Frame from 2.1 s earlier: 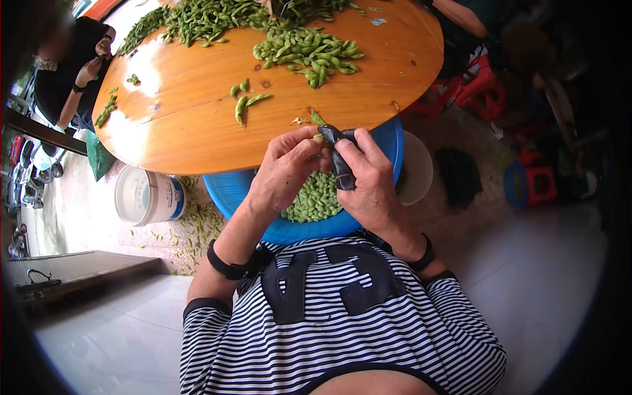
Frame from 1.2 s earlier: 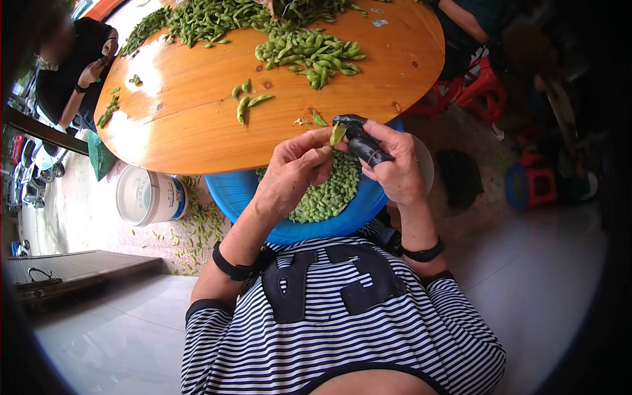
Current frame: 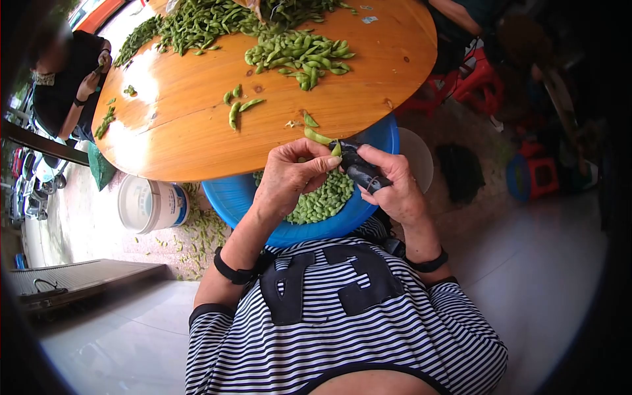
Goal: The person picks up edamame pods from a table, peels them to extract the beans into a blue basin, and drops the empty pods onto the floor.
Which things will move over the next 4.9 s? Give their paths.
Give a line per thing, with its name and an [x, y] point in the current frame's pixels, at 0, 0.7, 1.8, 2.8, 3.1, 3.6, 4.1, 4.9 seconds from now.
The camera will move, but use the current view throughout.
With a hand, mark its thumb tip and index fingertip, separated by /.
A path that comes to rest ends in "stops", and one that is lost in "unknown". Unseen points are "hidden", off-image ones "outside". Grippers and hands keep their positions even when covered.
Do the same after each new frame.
green edamame pod: [251, 104] [251, 104] [251, 104] [310, 129] [329, 138] [351, 164] [342, 139] [340, 145]
left hand: [336, 159]/[331, 161] [331, 156]/[336, 164] [320, 156]/[330, 159] [301, 117]/[303, 117] [322, 144]/[325, 150] [341, 157]/[346, 172] [336, 145]/[336, 150] [336, 145]/[333, 157]
right hand: [364, 188]/[347, 161] [382, 168]/[360, 157] [354, 174]/[345, 155] [369, 153]/[357, 133] [361, 174]/[337, 156] [348, 177]/[325, 162] [373, 169]/[348, 157] [363, 173]/[344, 153]

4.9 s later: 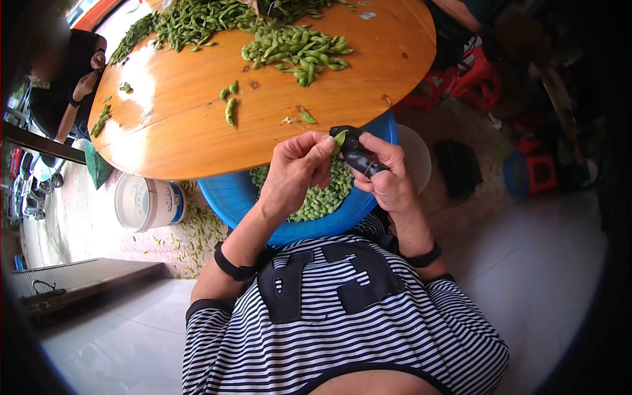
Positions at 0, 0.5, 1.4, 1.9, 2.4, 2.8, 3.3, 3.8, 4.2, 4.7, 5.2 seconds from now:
green edamame pod: [339, 141] [330, 150] [331, 161] [318, 156] [325, 162] [325, 161] [326, 159] [330, 158] [329, 155] [332, 154] hidden
left hand: [335, 141]/[331, 153] [323, 148]/[321, 160] [327, 174]/[323, 160] [317, 177]/[316, 170] [324, 172]/[310, 181] [315, 177]/[318, 174] [315, 175]/[316, 175] [328, 174]/[320, 172] [318, 164]/[317, 183] [329, 174]/[324, 184] [235, 114]/[227, 108]
right hand: [362, 170]/[343, 149] [361, 174]/[344, 157] [346, 166]/[337, 145] [341, 169]/[325, 144] [351, 167]/[326, 148] [341, 171]/[326, 148] [342, 172]/[329, 146] [347, 172]/[329, 147] [346, 176]/[329, 152] [360, 167]/[334, 146] [445, 154]/[447, 136]

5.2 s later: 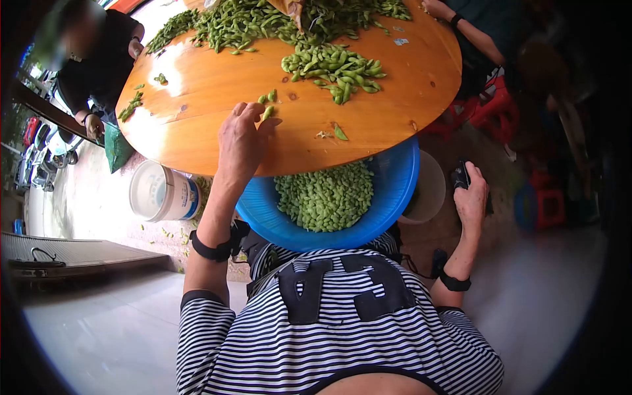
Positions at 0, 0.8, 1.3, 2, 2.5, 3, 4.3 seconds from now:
long green edamame pod: [267, 115] [285, 115] [360, 134] [362, 151] [353, 158] [350, 153] [349, 159]
left hand: [273, 121]/[266, 114] [275, 117]/[277, 114] [349, 142]/[346, 147] [352, 164]/[345, 155] [360, 167]/[353, 151] [346, 153]/[361, 145] [339, 162]/[351, 160]
right hand: [461, 181]/[464, 164] [387, 183]/[369, 154] [381, 166]/[361, 161] [389, 175]/[365, 166] [379, 190]/[362, 169] [365, 185]/[362, 157] [376, 182]/[358, 168]

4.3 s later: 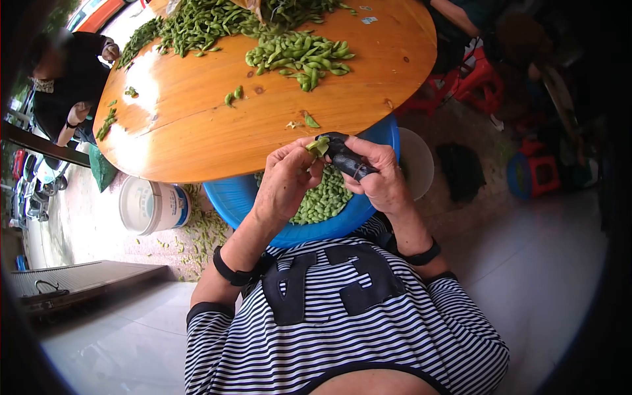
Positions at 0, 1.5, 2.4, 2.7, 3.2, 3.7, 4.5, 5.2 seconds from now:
short green edamame pod: [239, 93] [324, 137] hidden hidden [359, 154] hidden hidden hidden
small curved edamame pod: [229, 98] [229, 98] [229, 98] [229, 98] [229, 98] [267, 115] [328, 145] [325, 161]
left hand: [310, 152]/[323, 148] [321, 143]/[320, 143] [316, 165]/[315, 144] [303, 165]/[324, 146] [310, 156]/[315, 113] [244, 100]/[242, 98] [319, 146]/[319, 147] [314, 163]/[320, 162]
right hand: [351, 168]/[331, 155] [352, 167]/[329, 157] [354, 184]/[337, 161] [367, 172]/[349, 146] [369, 151]/[364, 130] [411, 150]/[405, 128] [353, 179]/[334, 154] [351, 182]/[331, 162]

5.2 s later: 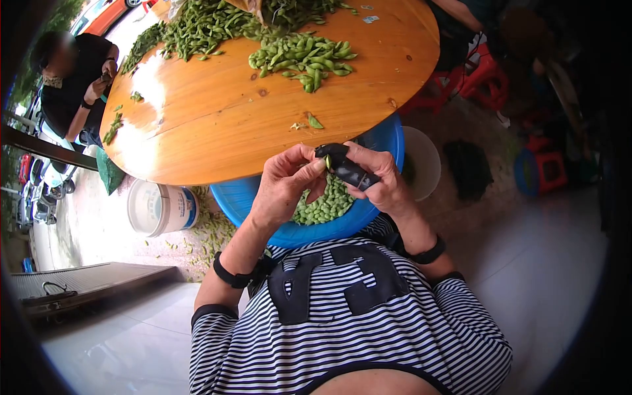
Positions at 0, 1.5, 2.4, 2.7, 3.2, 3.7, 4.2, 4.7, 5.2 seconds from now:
green edamame pod: hidden hidden [341, 137] [345, 150] [341, 142] [341, 147] [342, 152] [324, 155] [334, 142]
left hand: [318, 164]/[323, 163] [310, 86]/[311, 77] [341, 143]/[337, 151] [335, 141]/[339, 155] [346, 146]/[336, 155] [340, 152]/[339, 145] [332, 165]/[328, 168] [320, 153]/[328, 151] [329, 148]/[336, 157]
right hand: [354, 182]/[334, 163] [447, 162]/[446, 144] [373, 168]/[356, 139] [379, 164]/[367, 142] [369, 169]/[355, 143] [365, 170]/[357, 150] [371, 170]/[359, 153] [358, 180]/[353, 157] [368, 165]/[358, 144]

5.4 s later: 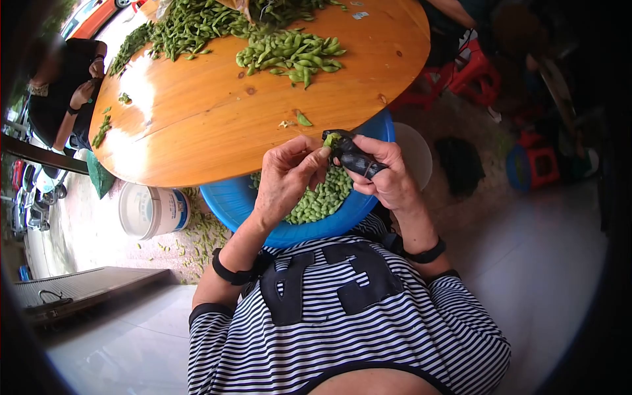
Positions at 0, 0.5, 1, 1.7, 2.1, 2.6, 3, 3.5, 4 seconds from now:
green edamame pod: [332, 141] [336, 144] [330, 150] [407, 141] hidden hidden hidden hidden hidden
green edamame pod: hidden hidden hidden hidden hidden [334, 129] [337, 145] [331, 147] [326, 149]
left hand: [326, 149]/[329, 159] [322, 148]/[327, 162] [319, 151]/[331, 146] [329, 195]/[332, 187] [309, 78]/[302, 75] [331, 134]/[327, 133] [334, 147]/[329, 149] [329, 145]/[334, 156] [325, 151]/[334, 147]
right hand: [360, 165]/[339, 157] [371, 170]/[348, 155] [360, 172]/[342, 151] [437, 158]/[432, 138] [430, 151]/[424, 136] [362, 167]/[343, 140] [374, 161]/[352, 147] [355, 174]/[345, 153] [352, 181]/[344, 153]

